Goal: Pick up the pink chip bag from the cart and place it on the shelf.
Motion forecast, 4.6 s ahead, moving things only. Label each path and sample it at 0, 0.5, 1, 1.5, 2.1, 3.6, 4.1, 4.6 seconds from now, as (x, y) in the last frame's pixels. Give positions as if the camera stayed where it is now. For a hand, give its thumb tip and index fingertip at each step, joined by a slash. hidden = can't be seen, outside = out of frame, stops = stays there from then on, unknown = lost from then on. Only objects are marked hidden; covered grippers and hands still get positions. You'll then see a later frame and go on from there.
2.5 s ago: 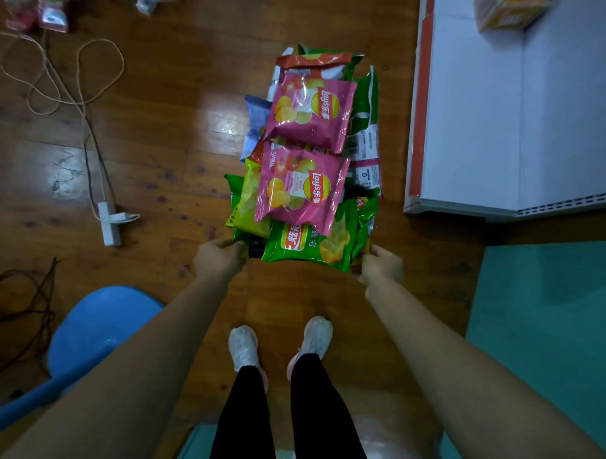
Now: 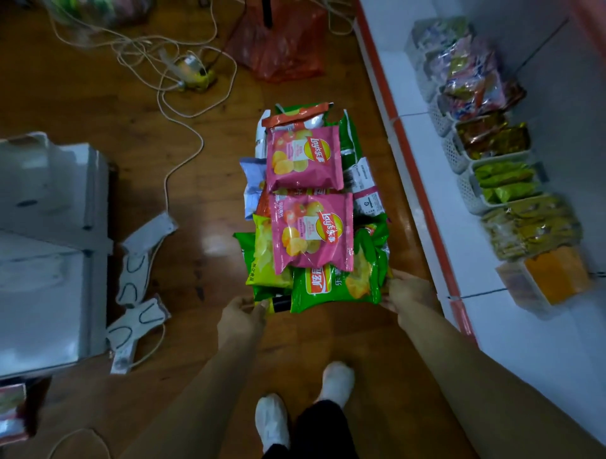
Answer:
small shopping cart of snacks: (312, 222) (294, 140) (305, 82) (310, 63) (311, 53) stops
pink Lay's chip bag: (312, 231) (312, 231) (312, 231) (312, 231) (312, 231) (330, 25) (357, 66) (355, 75)
pink Lay's chip bag: (304, 158) (304, 158) (304, 158) (304, 158) (304, 158) (304, 158) outside (307, 4)
right hand: (380, 277)/(382, 268) (357, 172)/(356, 170) (362, 109)/(362, 111) (362, 86)/(365, 89) (379, 45)/(399, 58) outside outside/(356, 16) outside/(356, 23)

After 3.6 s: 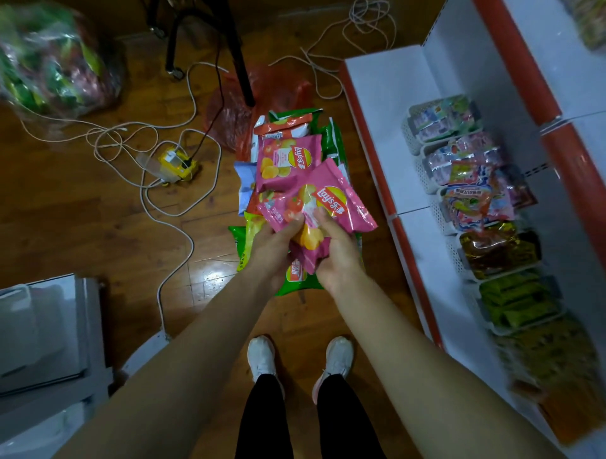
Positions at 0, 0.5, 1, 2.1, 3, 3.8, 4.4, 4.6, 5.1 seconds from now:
pink Lay's chip bag: (317, 210) (349, 227) (349, 229) (407, 253) outside hidden outside outside outside
pink Lay's chip bag: (288, 159) (292, 167) (289, 173) (334, 221) (586, 293) outside outside outside outside
left hand: (302, 218)/(305, 213) (266, 150)/(249, 146) (292, 157)/(261, 151) (356, 217)/(358, 227) outside unknown
right hand: (309, 209)/(316, 212) (341, 220)/(345, 224) (342, 221)/(346, 225) (413, 259)/(408, 240) outside unknown

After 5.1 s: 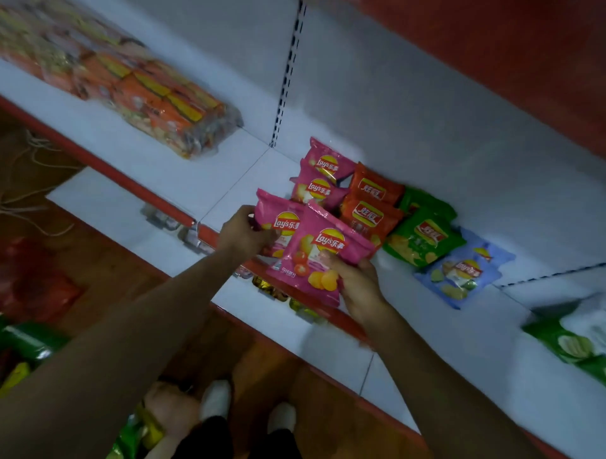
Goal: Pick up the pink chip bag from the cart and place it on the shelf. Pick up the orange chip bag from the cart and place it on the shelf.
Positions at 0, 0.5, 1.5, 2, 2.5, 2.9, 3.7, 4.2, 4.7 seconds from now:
pink Lay's chip bag: (322, 252) (314, 242) (302, 239) (302, 241) (297, 241) stops
pink Lay's chip bag: (281, 222) (306, 196) (315, 203) stops
left hand: (282, 227)/(262, 210) (288, 209)/(279, 201) (307, 210)/(294, 193) (306, 213)/(290, 195) (254, 200)/(244, 194) (99, 253)/(104, 252) outside outside outside
right hand: (318, 255)/(331, 242) (309, 245)/(327, 232) (299, 239)/(322, 231) (304, 240)/(327, 234) (342, 213)/(351, 221) (297, 215)/(293, 224) (82, 427)/(85, 432) outside outside

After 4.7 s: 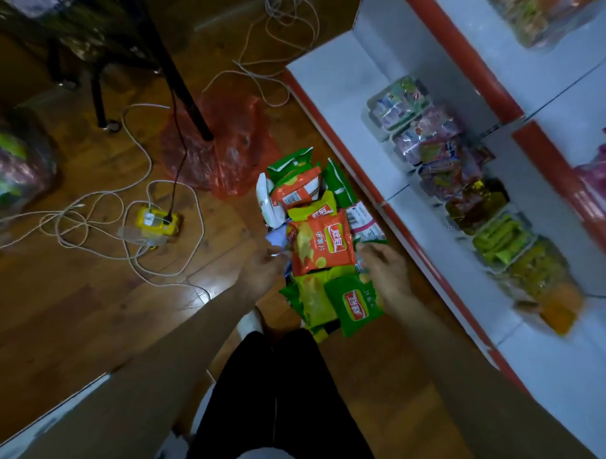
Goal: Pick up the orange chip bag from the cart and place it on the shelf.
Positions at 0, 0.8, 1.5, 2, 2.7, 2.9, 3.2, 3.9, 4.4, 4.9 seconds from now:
orange chip bag: (322, 242) (326, 223) (340, 242) (340, 247) (392, 242) (431, 255) (527, 297) outside outside outside
orange chip bag: (296, 189) (296, 189) (300, 188) (304, 193) (341, 181) (393, 204) (500, 250) outside outside outside
left hand: (286, 255)/(286, 256) (320, 234)/(319, 231) (303, 201)/(282, 172) (295, 205)/(293, 177) (342, 180)/(331, 159) (393, 188)/(380, 157) (517, 233)/(518, 192) outside outside outside
right hand: (355, 243)/(357, 248) (351, 221)/(355, 218) (331, 237)/(338, 234) (331, 243)/(337, 238) (379, 231)/(383, 229) (418, 244)/(425, 244) (514, 262)/(505, 265) outside outside outside

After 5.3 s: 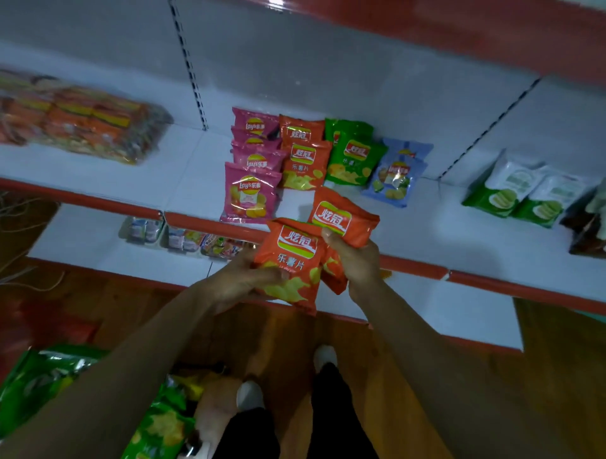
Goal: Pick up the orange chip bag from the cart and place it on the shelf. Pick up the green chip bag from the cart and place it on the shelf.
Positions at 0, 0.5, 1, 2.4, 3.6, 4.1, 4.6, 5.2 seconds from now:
orange chip bag: (339, 232) (321, 190) (304, 179) (301, 172) stops
orange chip bag: (292, 264) (286, 230) (290, 240) (304, 205) stops
green chip bag: (159, 433) (159, 433) (159, 433) (159, 433) (159, 433) (159, 433) (162, 439) (152, 455)
left hand: (295, 276)/(293, 250) (282, 230)/(272, 217) (284, 237)/(273, 229) (303, 232)/(289, 219) outside outside outside outside
right hand: (322, 229)/(331, 226) (316, 188)/(321, 188) (305, 182)/(314, 182) (307, 193)/(316, 192) (111, 422)/(121, 415) (131, 447)/(173, 398) (123, 448)/(109, 418) (133, 447)/(146, 441)

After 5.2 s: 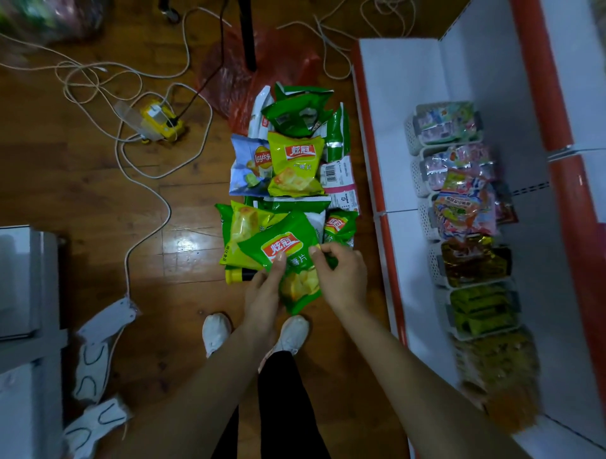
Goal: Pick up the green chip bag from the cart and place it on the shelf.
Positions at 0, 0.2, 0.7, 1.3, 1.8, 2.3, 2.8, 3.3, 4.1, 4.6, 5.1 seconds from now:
green chip bag: (287, 257) (278, 258) (263, 263) (275, 257) (278, 251) (278, 247) (332, 254) outside outside outside outside
green chip bag: (339, 228) (339, 228) (338, 239) (339, 240) (343, 240) (351, 246) (429, 301) outside outside outside outside
left hand: (287, 250)/(287, 264) (286, 247)/(266, 254) (272, 256)/(266, 253) (285, 256)/(273, 246) (289, 250)/(277, 239) (289, 247)/(277, 236) (346, 260)/(339, 239) outside outside outside outside
right hand: (311, 245)/(312, 253) (310, 254)/(308, 263) (321, 227)/(351, 227) (335, 238)/(347, 232) (339, 242)/(351, 229) (343, 232)/(354, 235) (428, 290)/(436, 284) outside outside outside outside

